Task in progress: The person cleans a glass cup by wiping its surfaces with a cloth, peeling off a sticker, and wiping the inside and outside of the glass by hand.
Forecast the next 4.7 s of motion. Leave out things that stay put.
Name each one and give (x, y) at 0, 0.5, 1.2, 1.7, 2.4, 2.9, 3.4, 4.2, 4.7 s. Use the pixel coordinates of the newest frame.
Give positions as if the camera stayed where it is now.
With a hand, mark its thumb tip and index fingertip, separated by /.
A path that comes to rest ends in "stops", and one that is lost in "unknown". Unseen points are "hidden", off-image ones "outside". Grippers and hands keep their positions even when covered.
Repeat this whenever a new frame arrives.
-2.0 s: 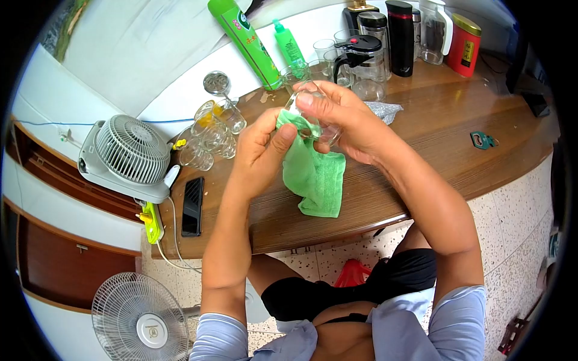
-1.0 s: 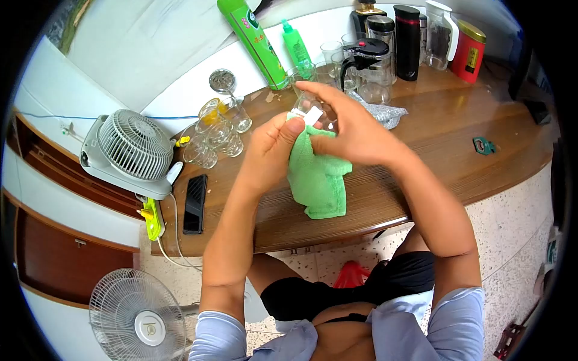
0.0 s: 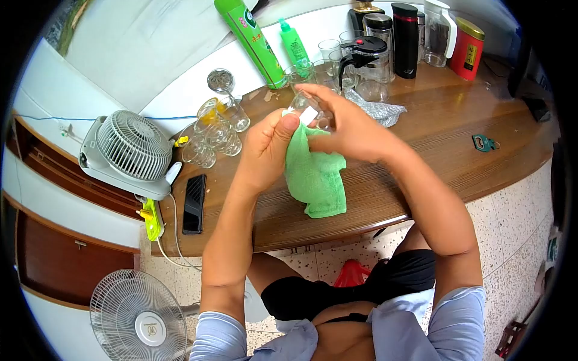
green cleaning cloth: (314, 173) (314, 169) (310, 168) (314, 172) (298, 183) (287, 183) (289, 187) (300, 184) (299, 188)
short clear glass cup: (311, 111) (308, 117) (310, 124) (318, 113) (297, 127) (290, 113) (294, 110) (309, 120) (312, 115)
left hand: (292, 113)/(309, 127) (275, 106)/(299, 114) (258, 101)/(300, 96) (292, 111)/(312, 96) (267, 103)/(302, 107) (251, 100)/(286, 105) (241, 105)/(276, 100) (264, 104)/(306, 103) (264, 107)/(307, 95)
right hand: (313, 141)/(300, 88) (315, 136)/(300, 94) (296, 138)/(304, 103) (325, 79)/(326, 112) (297, 136)/(296, 122) (287, 143)/(296, 120) (285, 147)/(293, 129) (288, 138)/(301, 94) (292, 126)/(307, 76)

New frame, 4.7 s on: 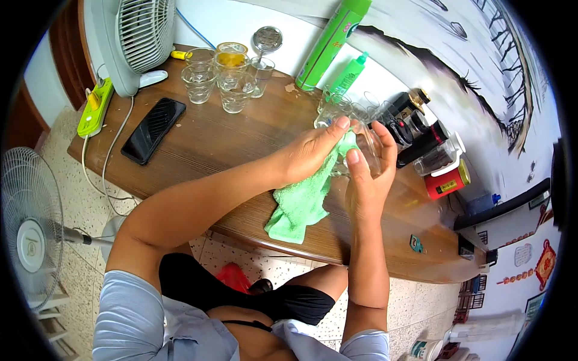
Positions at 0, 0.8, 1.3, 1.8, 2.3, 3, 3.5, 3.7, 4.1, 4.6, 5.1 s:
green cleaning cloth: (303, 197) (293, 219) (285, 224) (284, 222) (283, 185) (295, 150) (303, 183) (306, 178) (322, 189) (317, 200) (313, 194)
short clear glass cup: (356, 152) (346, 122) (290, 100) (285, 78) stops
tall clear glass cup: (331, 110) (331, 110) (331, 109) (332, 109) (332, 108) (342, 128) (329, 145) (316, 145) (329, 149) (319, 158) (332, 148)
left hand: (345, 119)/(363, 135) (355, 201)/(337, 212) (304, 235)/(312, 226) (300, 226)/(316, 219) (325, 143)/(327, 143) (296, 85)/(319, 92) (344, 136)/(345, 116) (339, 121)/(338, 97) (355, 120)/(354, 129) (347, 111)/(348, 142) (349, 133)/(342, 147)
right hand: (347, 151)/(376, 125) (332, 120)/(360, 99) (275, 104)/(303, 84) (299, 96)/(308, 73) (327, 111)/(338, 107) (353, 129)/(364, 139) (354, 132)/(358, 142) (347, 131)/(349, 146) (369, 132)/(368, 143) (354, 132)/(355, 155) (366, 126)/(366, 150)

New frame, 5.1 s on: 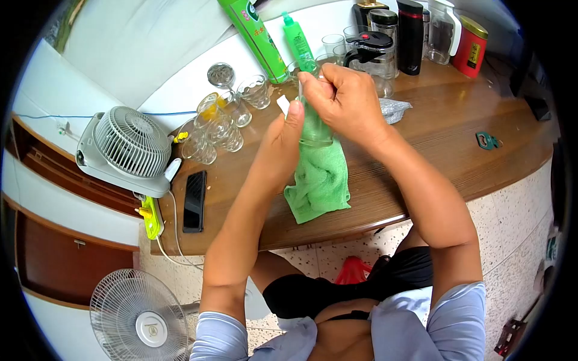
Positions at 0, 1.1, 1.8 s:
tall clear glass cup: (315, 117) (309, 142) (315, 140)
left hand: (295, 101)/(319, 110) (270, 100)/(300, 102) (279, 101)/(317, 104)
right hand: (306, 80)/(333, 96) (288, 105)/(315, 119) (296, 94)/(319, 108)

